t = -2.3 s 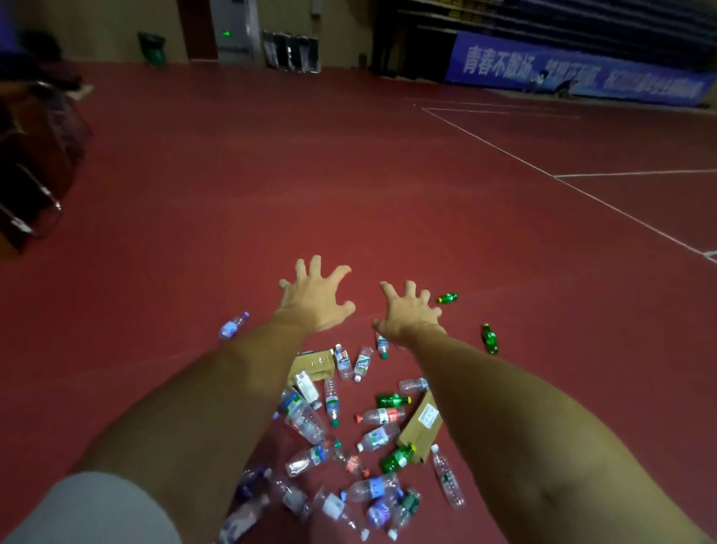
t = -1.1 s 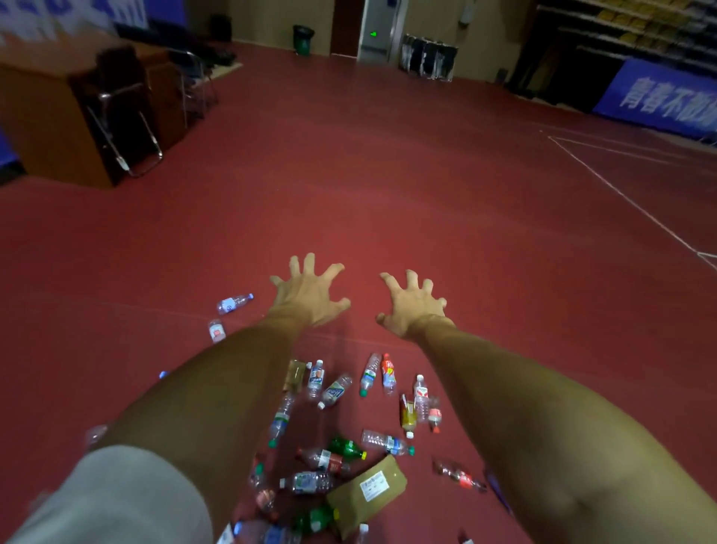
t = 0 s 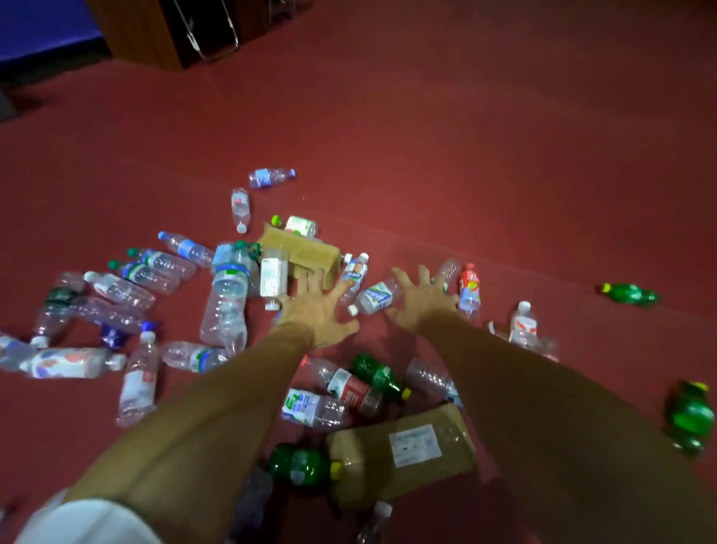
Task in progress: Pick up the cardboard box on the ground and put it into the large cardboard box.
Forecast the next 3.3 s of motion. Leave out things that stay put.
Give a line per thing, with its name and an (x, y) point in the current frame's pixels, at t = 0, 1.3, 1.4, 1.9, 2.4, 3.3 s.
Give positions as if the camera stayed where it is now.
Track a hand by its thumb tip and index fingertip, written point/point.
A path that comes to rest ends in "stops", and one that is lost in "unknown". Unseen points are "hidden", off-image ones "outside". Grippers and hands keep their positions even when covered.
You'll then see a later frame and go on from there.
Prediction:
cardboard box with white barcode label: (401, 454) (401, 454) (399, 460) (417, 409) (335, 321) (262, 266)
left hand: (357, 323)/(349, 277) (374, 444)/(369, 391) (380, 449)/(367, 395) (400, 446)/(393, 367) (313, 354)/(311, 283) (269, 291)/(250, 240)
right hand: (383, 309)/(395, 264) (426, 481)/(395, 414) (427, 482)/(396, 414) (438, 437)/(418, 372) (364, 350)/(342, 283) (299, 273)/(265, 223)

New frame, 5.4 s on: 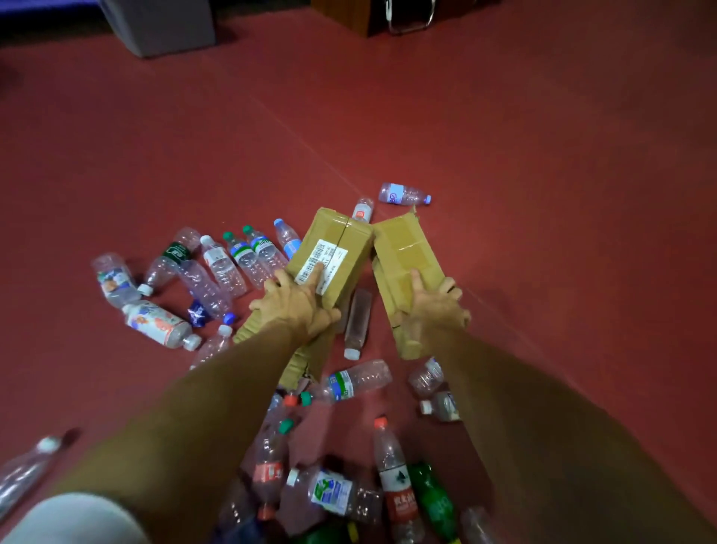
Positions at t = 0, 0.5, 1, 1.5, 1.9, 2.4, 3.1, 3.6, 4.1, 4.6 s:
cardboard box with white barcode label: (308, 292) outside hidden hidden hidden hidden outside outside outside outside
plain taped cardboard box: (409, 275) (288, 57) outside hidden hidden outside outside outside outside outside
left hand: (339, 309)/(317, 259) outside unknown
right hand: (391, 315)/(415, 271) outside unknown

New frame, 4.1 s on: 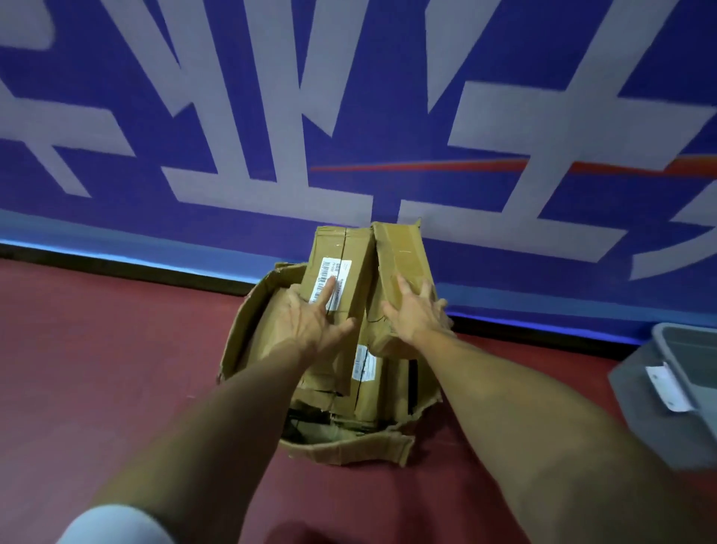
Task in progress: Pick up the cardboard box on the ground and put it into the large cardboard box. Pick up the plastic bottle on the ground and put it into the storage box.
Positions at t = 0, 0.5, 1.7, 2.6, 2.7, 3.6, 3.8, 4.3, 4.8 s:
cardboard box with white barcode label: (334, 314) (338, 356) (324, 363) (325, 352) (323, 348) (325, 353) (325, 353) (325, 353) hidden
plain taped cardboard box: (401, 289) (394, 354) (373, 358) (369, 352) (366, 347) (371, 343) (371, 343) (371, 343) hidden
left hand: (353, 315)/(330, 272) (358, 357)/(342, 326) (328, 391)/(332, 345) (330, 381)/(332, 334) (327, 376)/(329, 331) (362, 322)/(354, 288) (405, 244)/(392, 206) outside unknown
right hand: (383, 301)/(399, 271) (377, 358)/(396, 337) (354, 373)/(370, 353) (350, 365)/(370, 342) (347, 359)/(367, 337) (406, 334)/(417, 310) (458, 262)/(470, 232) outside unknown

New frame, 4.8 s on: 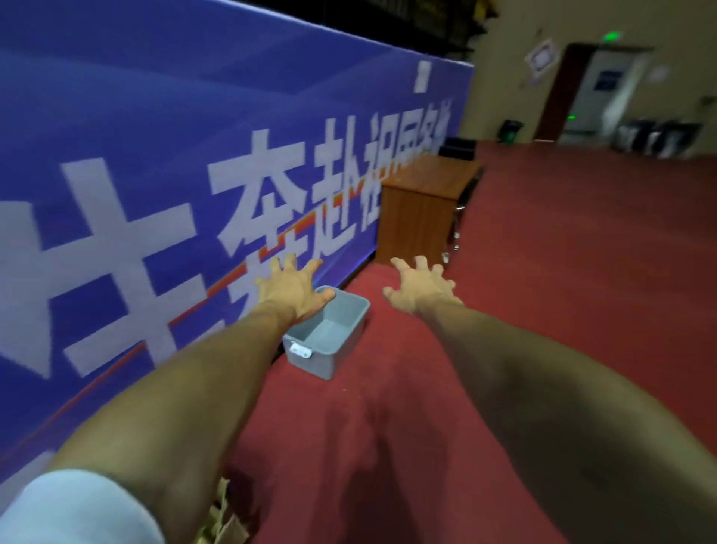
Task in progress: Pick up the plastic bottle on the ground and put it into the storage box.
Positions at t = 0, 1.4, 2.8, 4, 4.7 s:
left hand: (332, 290)/(317, 259) outside outside outside outside
right hand: (385, 287)/(394, 260) outside outside outside outside

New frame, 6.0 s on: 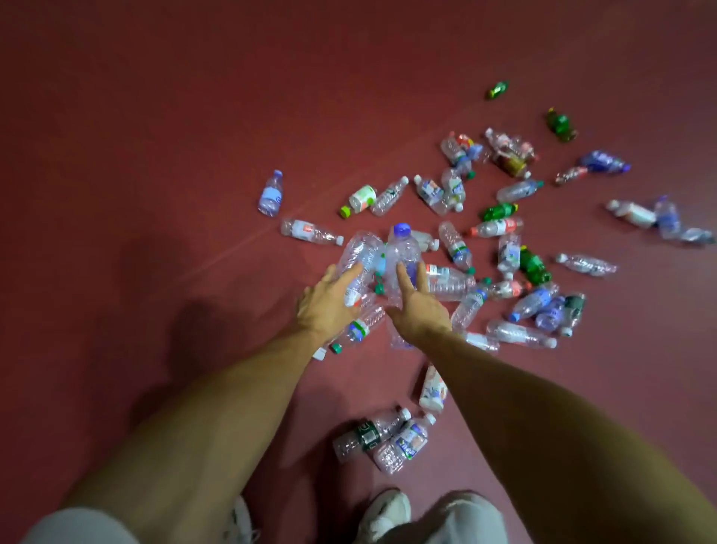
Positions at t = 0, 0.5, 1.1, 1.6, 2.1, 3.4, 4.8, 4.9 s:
tall clear bottle with blue cap: (403, 284) outside hidden hidden hidden hidden hidden hidden
left hand: (362, 305)/(360, 261) outside unknown
right hand: (389, 306)/(401, 262) outside unknown

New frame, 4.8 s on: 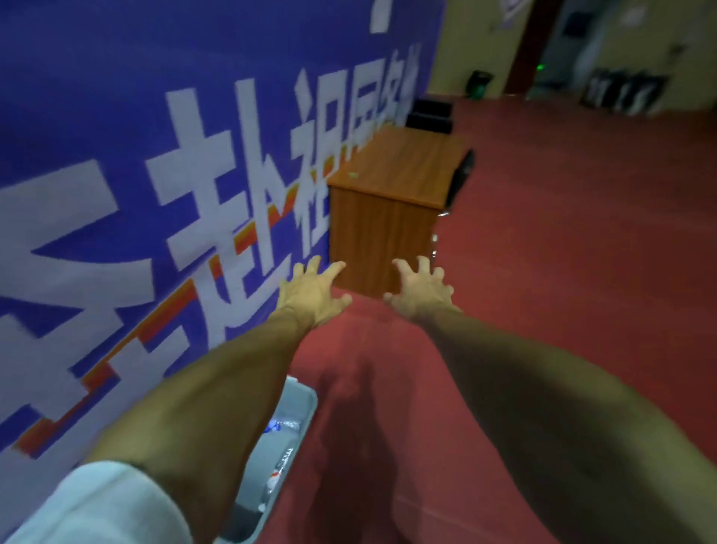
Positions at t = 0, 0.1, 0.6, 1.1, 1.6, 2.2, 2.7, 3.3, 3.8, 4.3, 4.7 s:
left hand: (348, 297)/(341, 260) (398, 300)/(393, 263) outside outside outside outside outside outside outside outside outside
right hand: (384, 294)/(393, 260) (436, 301)/(448, 268) outside outside outside outside outside outside outside outside outside

